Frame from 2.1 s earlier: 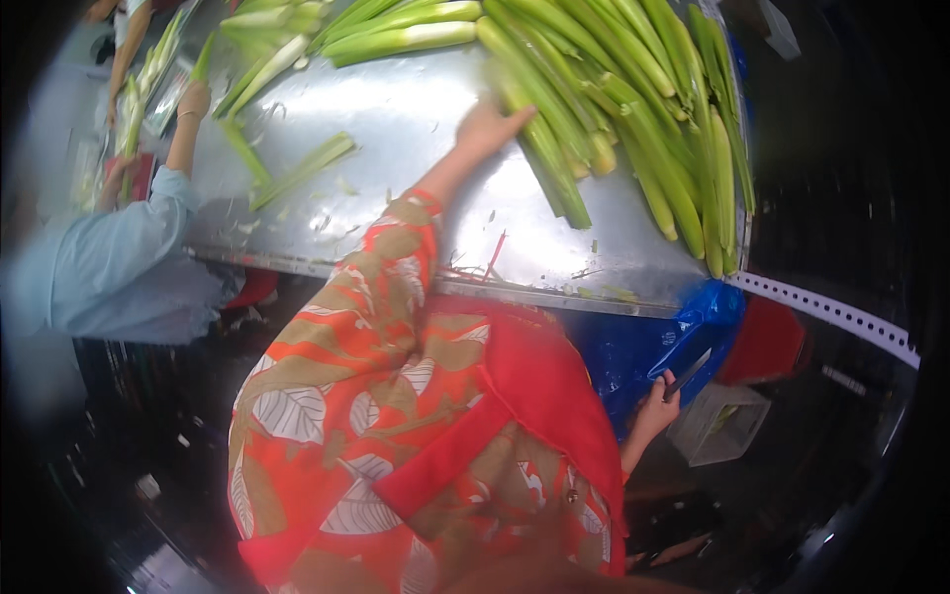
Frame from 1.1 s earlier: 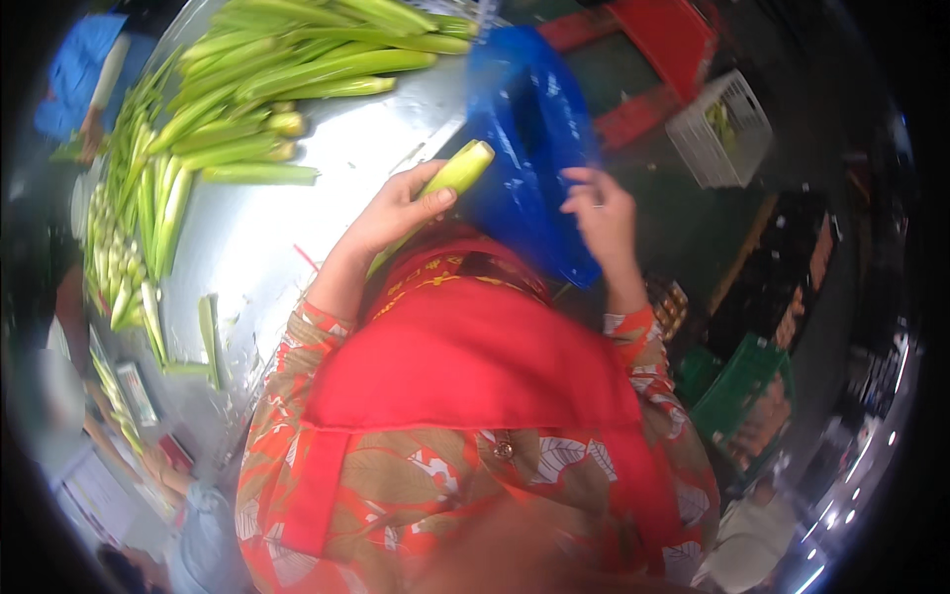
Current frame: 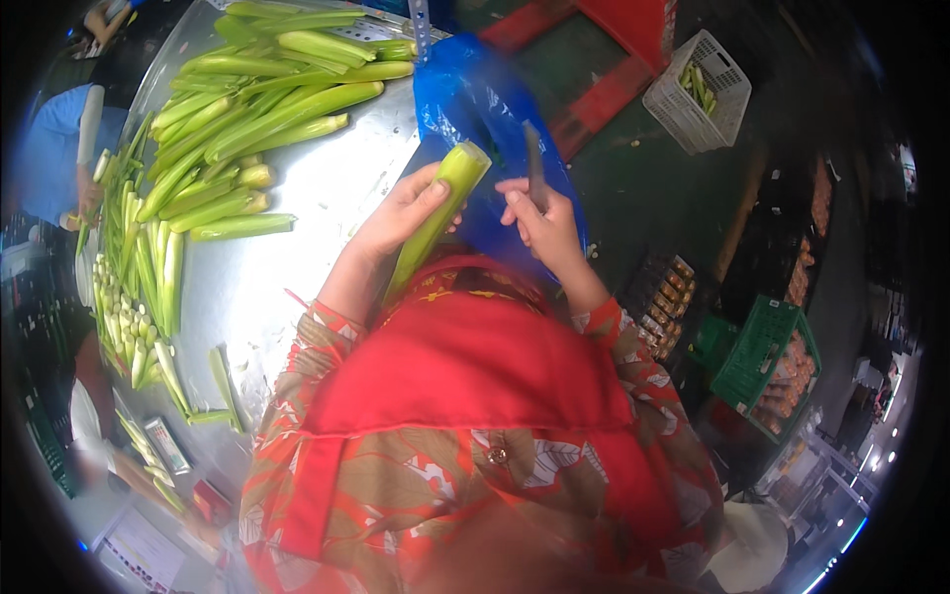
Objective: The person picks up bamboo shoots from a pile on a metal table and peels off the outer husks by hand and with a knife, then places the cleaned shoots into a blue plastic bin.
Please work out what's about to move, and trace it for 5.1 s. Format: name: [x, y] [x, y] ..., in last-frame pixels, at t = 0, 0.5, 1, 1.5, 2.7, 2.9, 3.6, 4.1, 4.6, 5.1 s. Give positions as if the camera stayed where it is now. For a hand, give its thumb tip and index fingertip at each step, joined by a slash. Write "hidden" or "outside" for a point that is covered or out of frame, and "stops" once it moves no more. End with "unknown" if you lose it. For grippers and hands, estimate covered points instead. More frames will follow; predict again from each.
knife with wooden handle: [534, 166] [517, 128] [492, 134] [469, 140] [467, 173] [468, 168] [542, 181] [548, 174] [554, 167] [542, 159]
green bamboo shoot: [435, 215] [391, 215] [300, 227] [310, 235] [435, 194] [442, 192] [249, 231] [135, 265] hidden hidden
green bamboo shoot: [242, 227] [242, 227] [242, 227] [242, 227] [242, 227] [242, 227] [242, 227] [242, 227] [238, 248] [426, 218]
green husk strip: hidden [428, 224] [541, 150] hidden hidden hidden hidden hidden hidden hidden
left hand: [449, 182]/[465, 181] [381, 161]/[411, 171] [276, 188]/[322, 177] [308, 195]/[339, 195] [466, 192]/[451, 197] [469, 188]/[458, 197] [262, 241]/[248, 221] [192, 230]/[192, 241] [188, 241]/[196, 233] [466, 188]/[465, 168]
right hand: [508, 197]/[501, 191] [482, 167]/[483, 168] [570, 139]/[575, 132] [462, 173]/[456, 158] [485, 200]/[481, 195] [488, 198]/[483, 194] [528, 198]/[529, 190] [542, 203]/[544, 197] [554, 196]/[566, 171] [541, 190]/[542, 169]

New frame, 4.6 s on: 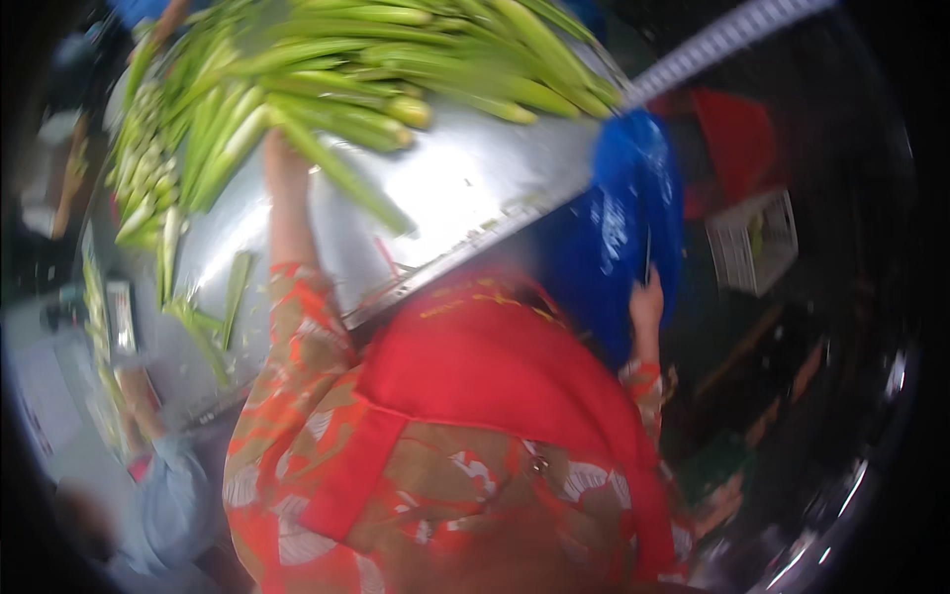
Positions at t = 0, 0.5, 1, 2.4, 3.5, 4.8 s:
knife with wooden handle: [649, 255] [650, 246] [623, 247] [669, 245] [619, 226] [640, 255]
green bamboo shoot: [338, 168] [569, 255] [602, 257] [599, 269] [449, 196] [195, 131]
green bamboo shoot: hidden [329, 135] [329, 135] [329, 135] [329, 135] [326, 176]
left hand: [280, 128]/[290, 125] [627, 254]/[619, 232] [620, 270]/[599, 261] [626, 235]/[622, 242] [472, 164]/[492, 152] [295, 140]/[320, 120]
right hand: [638, 279]/[654, 263] [638, 271]/[643, 253] [618, 276]/[612, 266] [642, 248]/[633, 242] [603, 249]/[610, 241] [619, 271]/[621, 271]

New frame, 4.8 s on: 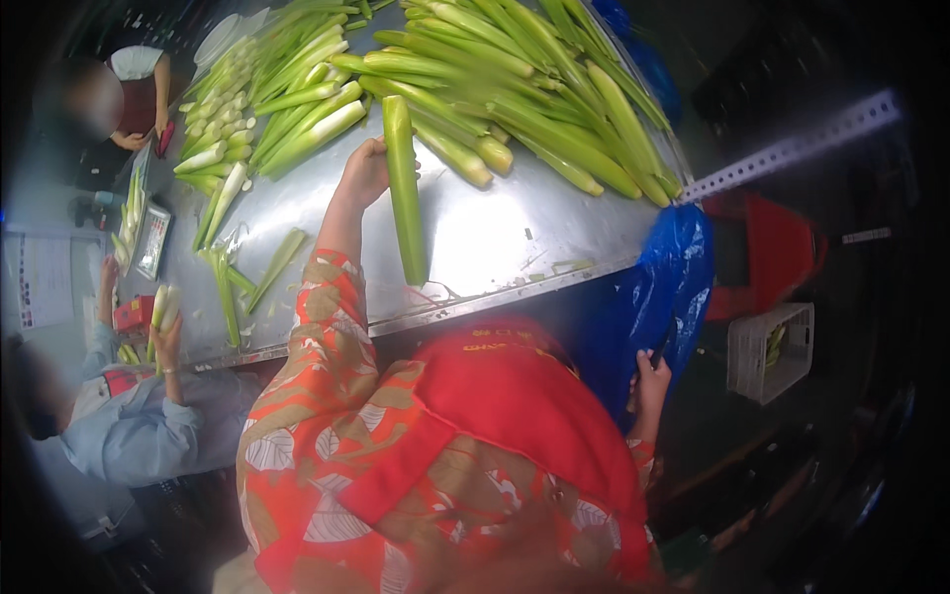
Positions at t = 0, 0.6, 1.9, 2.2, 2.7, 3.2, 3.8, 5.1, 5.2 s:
knife with wooden handle: [663, 342] [642, 355] [595, 356] [669, 326] [685, 323] [777, 458] [634, 328] [662, 360] [656, 361]
green bamboo shoot: [404, 186] [632, 337] [631, 324] [641, 342] [651, 346] [638, 322] [562, 277] [276, 77] [276, 77]
green bamboo shoot: hidden hidden hidden hidden hidden hidden [437, 72] [386, 72] [387, 81]
left hand: [387, 143]/[414, 132] [662, 312]/[655, 320] [629, 312]/[616, 318] [642, 307]/[634, 321] [636, 319]/[634, 318] [626, 262]/[625, 286] [574, 252]/[582, 233] [352, 63]/[340, 76] [358, 58]/[345, 75]
right hand: [640, 352]/[642, 353] [627, 361]/[613, 340] [593, 366]/[590, 368] [641, 339]/[633, 336] [655, 329]/[651, 326] [764, 422]/[763, 413] [619, 336]/[629, 331] [640, 372]/[643, 368] [636, 373]/[639, 368]

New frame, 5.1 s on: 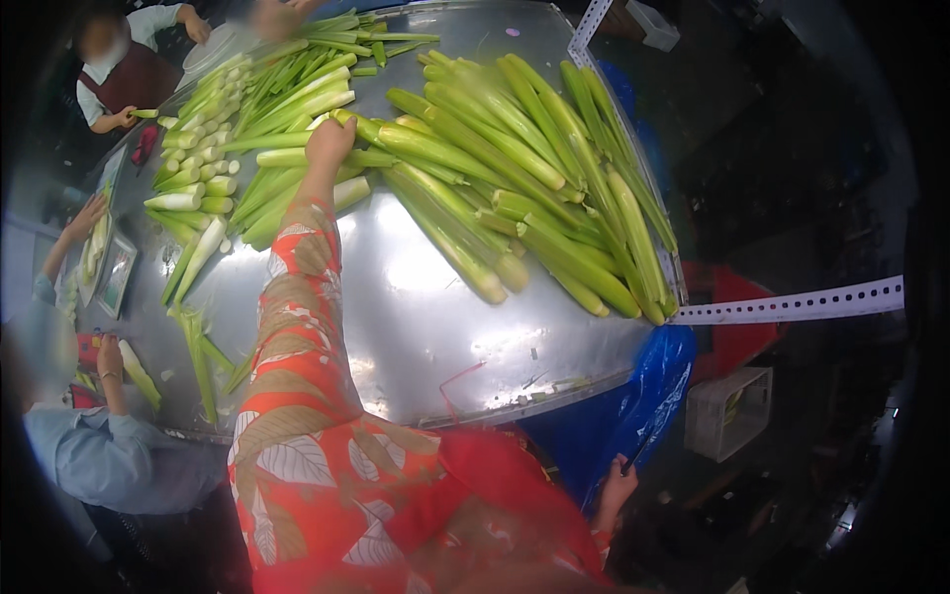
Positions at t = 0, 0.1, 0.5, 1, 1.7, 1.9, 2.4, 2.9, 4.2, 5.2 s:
knife with wooden handle: [635, 450] [630, 451] [628, 448] [621, 435] [638, 446] [620, 434] [598, 420] [580, 434] [653, 432] [623, 425]
green bamboo shoot: [395, 141] [395, 150] [367, 155] [508, 317] [655, 459] [637, 453] [620, 449] [610, 445] [668, 468] [498, 325]
left hand: [357, 119]/[340, 131] [364, 114]/[345, 129] [363, 102]/[341, 106] [531, 275]/[535, 234] [631, 447]/[615, 433] [613, 443]/[598, 421] [596, 441]/[582, 420] [586, 437]/[576, 418] [665, 428]/[663, 411] [480, 262]/[504, 266]
right hand: [615, 461]/[617, 456] [611, 462]/[614, 456] [609, 461]/[610, 456] [598, 445]/[600, 434] [624, 456]/[622, 445] [608, 450]/[603, 442] [587, 441]/[578, 439] [574, 451]/[566, 452] [629, 437]/[630, 437] [609, 436]/[612, 432]

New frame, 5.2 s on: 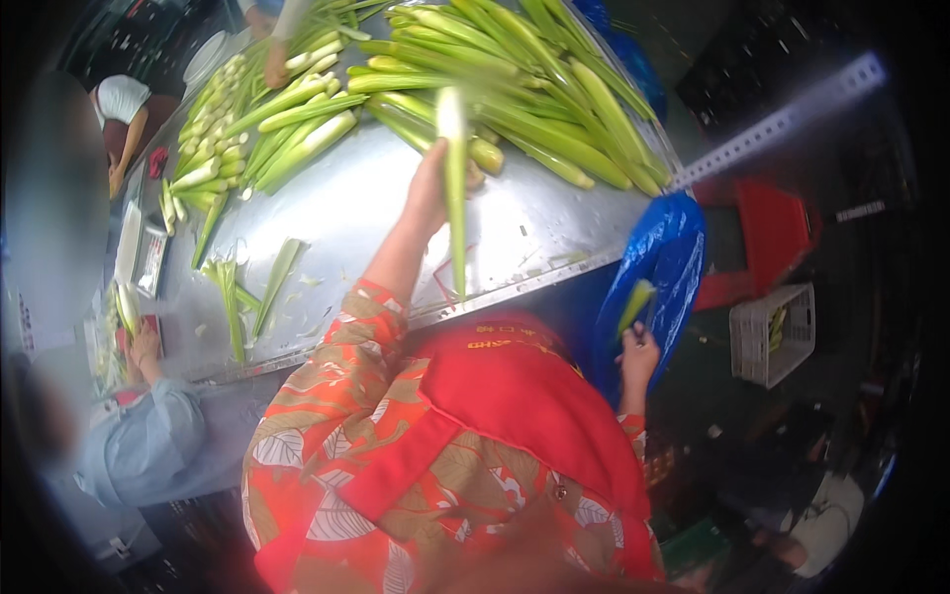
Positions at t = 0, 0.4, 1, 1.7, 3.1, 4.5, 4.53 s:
knife with wooden handle: [646, 318] [626, 334] [657, 334] [675, 285] [704, 324] [642, 312] [642, 312]
green bamboo shoot: [454, 181] [316, 153] [296, 137] hidden hidden hidden hidden
green bamboo shoot: [404, 83] [404, 83] [417, 85] [457, 160] [633, 324] [604, 329] [604, 329]
left hand: [438, 141]/[467, 147] [301, 138]/[301, 139] [380, 98]/[384, 70] [378, 169]/[382, 119] [652, 320]/[643, 312] [632, 323]/[618, 329] [632, 323]/[618, 330]
right hand: [632, 331]/[637, 328] [611, 346]/[611, 349] [638, 345]/[635, 343] [641, 284]/[634, 271] [680, 325]/[675, 316] [637, 342]/[637, 335] [636, 341]/[635, 335]

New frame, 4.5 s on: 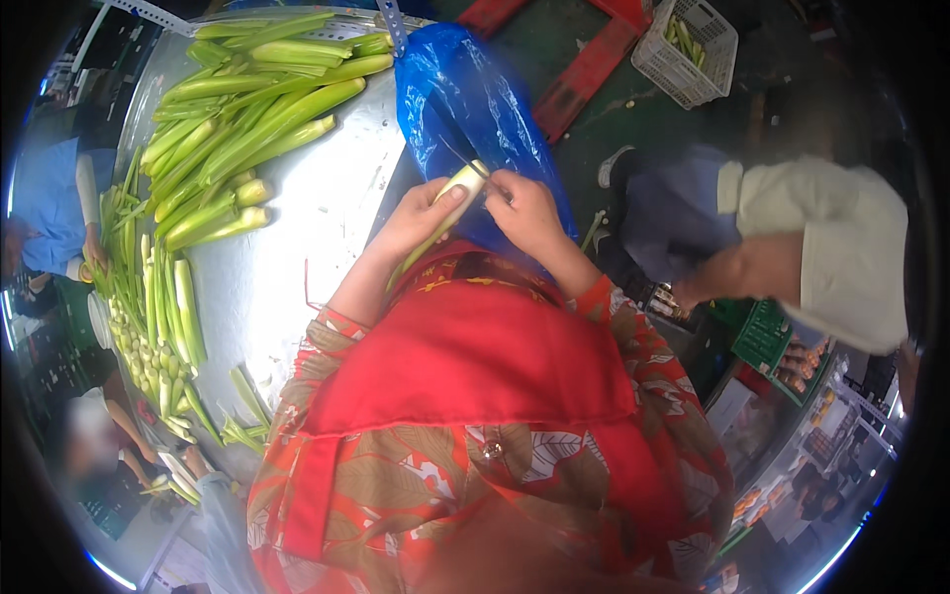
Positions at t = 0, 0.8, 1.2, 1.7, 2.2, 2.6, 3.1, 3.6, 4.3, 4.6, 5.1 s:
knife with wooden handle: [471, 165] [498, 197] [503, 176] [498, 169] [502, 172] [508, 177] [558, 142] [522, 152] [724, 145] [624, 170] [476, 169]
green bamboo shoot: [441, 218] [432, 219] [279, 235] [218, 308] [201, 290] [199, 301] stops
green bamboo shoot: hidden hidden [208, 216] [208, 216] [208, 216] [214, 225] [263, 221] [430, 215] [399, 213] [412, 213] [444, 212]
left hand: [461, 188]/[470, 199] [445, 195]/[461, 211] [248, 187]/[280, 183] [208, 316]/[210, 317] [184, 260]/[193, 268] [183, 220]/[193, 228] [261, 221]/[268, 194] [425, 197]/[451, 193] [398, 170]/[422, 176] [425, 182]/[440, 172] [468, 205]/[466, 200]
right hand: [491, 194]/[489, 188] [508, 220]/[508, 220] [505, 206]/[507, 200] [501, 200]/[504, 194] [501, 199]/[503, 193] [505, 204]/[506, 198] [548, 165]/[565, 139] [504, 172]/[494, 171] [665, 144]/[661, 138] [588, 167]/[601, 146] [495, 201]/[491, 197]

